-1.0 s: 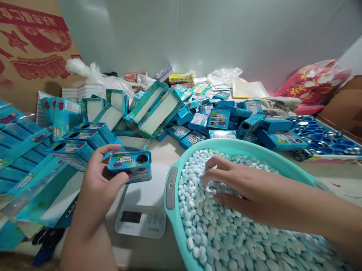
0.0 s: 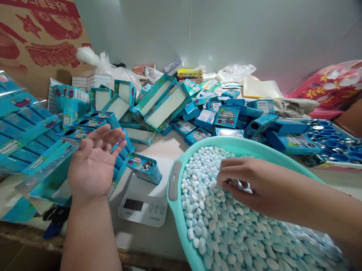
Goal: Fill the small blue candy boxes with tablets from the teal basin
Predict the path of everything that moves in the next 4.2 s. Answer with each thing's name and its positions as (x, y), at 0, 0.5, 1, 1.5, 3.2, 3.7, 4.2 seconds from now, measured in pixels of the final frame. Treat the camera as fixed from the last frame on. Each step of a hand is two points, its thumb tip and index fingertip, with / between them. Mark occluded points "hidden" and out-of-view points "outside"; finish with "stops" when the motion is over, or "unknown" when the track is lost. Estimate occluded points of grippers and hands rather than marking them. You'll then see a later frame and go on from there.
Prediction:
small blue candy box: (144, 168) (144, 168) (153, 151) (167, 154) (142, 168) (146, 170) (47, 181)
left hand: (85, 136)/(108, 128) (91, 137)/(110, 132) (160, 157)/(156, 141) (165, 167)/(185, 156) (117, 142)/(125, 143) (148, 171)/(158, 154) (46, 153)/outside
right hand: (223, 184)/(225, 194) (222, 175)/(221, 182) (219, 175)/(214, 176) (222, 175)/(211, 178) unknown

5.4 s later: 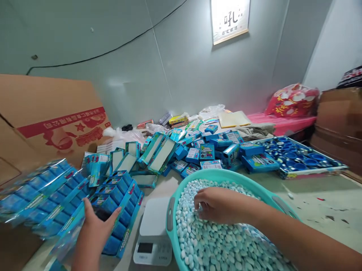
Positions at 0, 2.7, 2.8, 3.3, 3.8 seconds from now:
small blue candy box: (105, 207) (113, 200) stops
small blue candy box: hidden (210, 183) (201, 192) (194, 175) (215, 174)
left hand: (119, 205)/(83, 199) (172, 206)/(151, 178) (203, 205)/(186, 174) (199, 173)/(184, 166) (223, 182)/(216, 158)
right hand: (203, 218)/(198, 216) (214, 197)/(210, 172) (208, 200)/(202, 175) (227, 256)/(210, 193) (226, 244)/(206, 201)

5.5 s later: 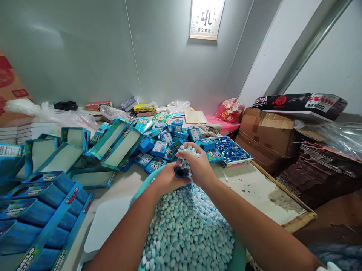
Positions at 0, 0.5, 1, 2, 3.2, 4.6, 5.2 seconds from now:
left hand: (190, 181)/(189, 174) (191, 179)/(190, 174) (193, 178)/(195, 171) (189, 182)/(191, 173) (193, 182)/(192, 169) (182, 185)/(189, 178) (190, 186)/(192, 164)
right hand: (178, 150)/(182, 147) (183, 148)/(187, 147) (182, 148)/(187, 147) (183, 150)/(188, 151) (181, 152)/(180, 159) (177, 176)/(173, 176) (190, 193)/(187, 192)

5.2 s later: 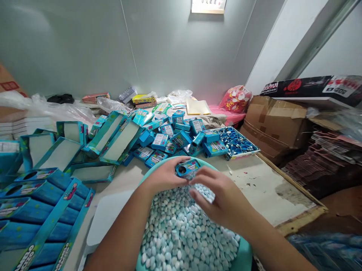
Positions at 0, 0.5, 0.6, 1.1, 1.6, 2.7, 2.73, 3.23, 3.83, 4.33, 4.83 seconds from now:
small blue candy box: (187, 169) (190, 167) (189, 167) (188, 167) (187, 170) hidden hidden (183, 170) (183, 171) (185, 173) (182, 177)
handful of pale blue tablets: hidden hidden hidden (192, 204) (189, 157) (183, 167) (182, 167) (182, 169) hidden hidden hidden
left hand: (192, 182)/(194, 159) (199, 176)/(199, 158) (198, 174)/(198, 156) (190, 174)/(195, 157) (191, 181)/(196, 170) (192, 182)/(193, 175) (192, 182)/(193, 175) (191, 180)/(191, 174) (191, 180)/(191, 169) (181, 174)/(187, 157) (182, 172)/(189, 162)
right hand: (192, 190)/(188, 189) (181, 252)/(174, 191) (181, 239)/(174, 192) (185, 208)/(181, 204) (187, 145)/(184, 146) (183, 149)/(184, 153) (184, 149)/(183, 154) (180, 147)/(180, 156) (176, 152)/(173, 163) (189, 150)/(184, 155) (185, 165)/(182, 172)

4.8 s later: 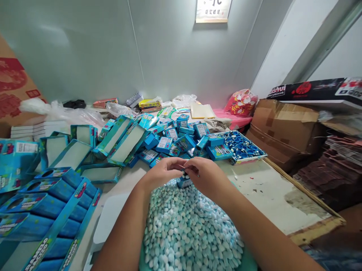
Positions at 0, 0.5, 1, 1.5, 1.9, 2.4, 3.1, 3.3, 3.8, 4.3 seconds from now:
small blue candy box: (185, 180) (189, 176) (192, 173) (191, 173) (191, 174) (186, 176) (187, 175) (187, 173) (187, 174) hidden
left hand: (185, 175)/(192, 165) (194, 187)/(194, 165) (196, 183)/(199, 163) (194, 185)/(199, 166) (194, 185)/(201, 172) (191, 187)/(194, 178) (191, 184)/(192, 180) (191, 185)/(192, 181) (191, 186)/(191, 178) (193, 186)/(192, 171)
right hand: (189, 168)/(185, 175) (204, 186)/(198, 183) (191, 220)/(192, 217) (194, 213)/(191, 213) (194, 189)/(193, 193) (177, 166)/(180, 172) (182, 144)/(182, 158) (183, 144)/(182, 159) (177, 148)/(180, 163) (183, 148)/(179, 162)

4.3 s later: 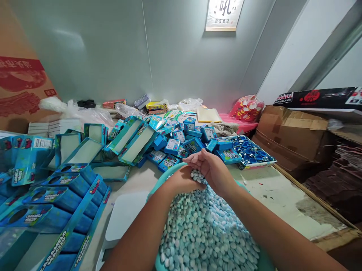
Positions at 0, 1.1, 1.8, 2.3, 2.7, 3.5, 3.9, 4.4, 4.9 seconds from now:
small blue candy box: hidden (202, 175) (197, 176) (196, 177) (197, 178) (196, 178) (195, 178) (135, 179) (127, 203)
left hand: (205, 188)/(203, 173) (199, 175)/(190, 164) (194, 182)/(187, 163) (200, 186)/(196, 176) (200, 187)/(196, 177) (198, 187)/(195, 175) (198, 186)/(194, 175) (140, 186)/(128, 165) (129, 207)/(128, 184)
right hand: (201, 148)/(195, 162) (197, 175)/(196, 167) (195, 181)/(188, 173) (197, 180)/(200, 175) (196, 181)/(198, 180) (203, 166)/(203, 167) (209, 165)/(203, 163) (182, 191)/(176, 182) (174, 211)/(167, 203)

